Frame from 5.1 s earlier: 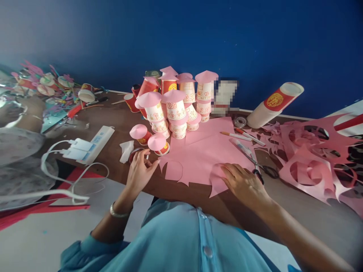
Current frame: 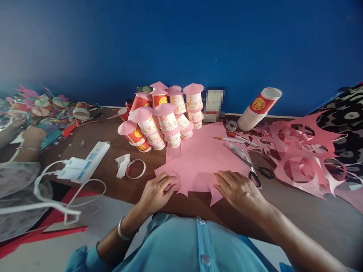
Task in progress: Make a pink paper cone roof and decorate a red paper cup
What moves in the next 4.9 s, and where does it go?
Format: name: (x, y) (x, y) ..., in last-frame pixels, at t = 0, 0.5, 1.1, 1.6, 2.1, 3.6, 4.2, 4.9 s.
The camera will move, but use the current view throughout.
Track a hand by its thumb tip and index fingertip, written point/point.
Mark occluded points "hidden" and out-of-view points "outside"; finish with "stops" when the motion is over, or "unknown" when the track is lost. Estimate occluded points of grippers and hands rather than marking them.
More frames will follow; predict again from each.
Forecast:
pink paper sheet with cut edges: (201, 164) (201, 164) (201, 164) (202, 164) (200, 165) (208, 167) (201, 172) (204, 169)
thin tape ring: (136, 168) (136, 168) (143, 172) stops
left hand: (173, 182)/(178, 181) (143, 174)/(142, 169) (147, 178)/(147, 180) (164, 164)/(165, 163) (163, 169)/(164, 168) (164, 173)/(169, 173) (166, 161)/(165, 153) (175, 156)/(171, 153)
right hand: (216, 181)/(214, 176) (214, 183)/(212, 181) (207, 179)/(206, 175) (203, 166)/(204, 163) (206, 170)/(206, 167) (170, 169)/(162, 155) (213, 163)/(209, 155) (225, 166)/(219, 152)

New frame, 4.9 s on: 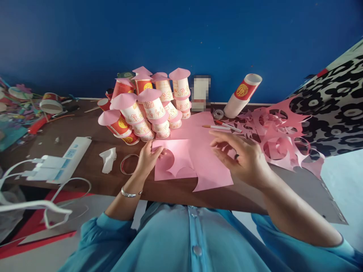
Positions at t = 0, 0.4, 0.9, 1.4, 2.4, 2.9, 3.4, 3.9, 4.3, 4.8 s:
pink paper sheet with cut edges: (194, 157) (194, 156) (193, 155) (193, 155) (193, 155) (192, 156) (192, 157) (191, 168) stops
left hand: (165, 146)/(160, 144) (165, 146)/(161, 141) (146, 169)/(145, 164) (137, 172)/(139, 172) (163, 173)/(165, 171) (160, 172)/(164, 174) (183, 183)/(178, 156) (177, 194)/(170, 164) (176, 187)/(171, 162) (176, 187)/(171, 162)
right hand: (212, 149)/(206, 136) (210, 150)/(220, 114) (201, 155)/(194, 151) (211, 150)/(209, 149) (237, 145)/(232, 141) (214, 175)/(216, 174) (193, 170)/(191, 148) (185, 193)/(177, 181) (194, 172)/(186, 165) (194, 154)/(191, 148)

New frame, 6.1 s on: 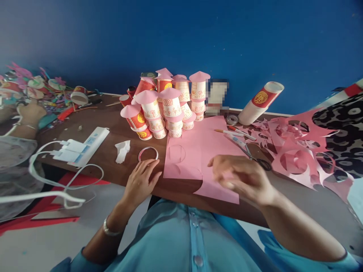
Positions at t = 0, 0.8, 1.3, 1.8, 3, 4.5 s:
thin tape ring: (148, 156) (149, 155) (148, 155) (148, 155) (180, 147) (199, 149)
left hand: (158, 171)/(160, 160) (153, 164)/(155, 157) (166, 157)/(169, 149) (135, 152)/(129, 146) (177, 158)/(179, 159) (199, 158)/(198, 160)

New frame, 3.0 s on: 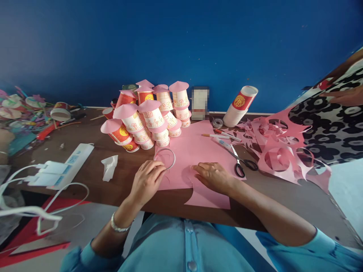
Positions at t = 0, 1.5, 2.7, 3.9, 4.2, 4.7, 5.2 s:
thin tape ring: (165, 159) (186, 157) (173, 160) (174, 165) (186, 164) (184, 163) (183, 162)
left hand: (164, 170)/(166, 171) (186, 166)/(186, 168) (174, 167)/(173, 167) (172, 173)/(171, 173) (174, 171)/(177, 165) (168, 180)/(169, 181) (168, 178)/(169, 184)
right hand: (197, 175)/(193, 171) (193, 167)/(189, 166) (192, 165)/(187, 159) (197, 159)/(194, 161) (201, 157)/(198, 158) (192, 168)/(190, 170) (193, 185)/(195, 186)

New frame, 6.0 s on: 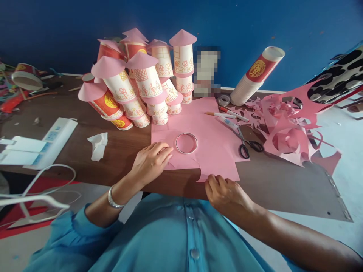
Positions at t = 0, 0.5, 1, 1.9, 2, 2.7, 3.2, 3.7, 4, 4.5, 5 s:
white marker pen: (225, 116) (225, 116) (225, 116) (225, 116) (224, 115) (211, 131) (232, 119) (228, 121) (226, 123) (207, 121) (175, 131)
orange pen cap: (209, 113) (209, 113) (209, 113) (209, 113) (209, 113) (184, 136) (168, 140) (156, 143) stops
left hand: (170, 153)/(172, 151) (172, 148)/(176, 146) (184, 150)/(185, 148) (185, 143)/(186, 145) (186, 143)/(187, 145) (190, 140)/(194, 133) (158, 141)/(161, 140) (204, 187)/(208, 155) (204, 188)/(206, 150) (205, 194)/(207, 150) (205, 194)/(206, 150)
right hand: (217, 185)/(212, 186) (220, 193)/(213, 199) (227, 145)/(229, 146) (231, 119)/(231, 118) (233, 116)/(229, 113) (210, 135)/(207, 130) (235, 113)/(229, 117) (228, 118)/(223, 120) (225, 119)/(221, 121) (203, 117)/(205, 124) (173, 132)/(176, 133)

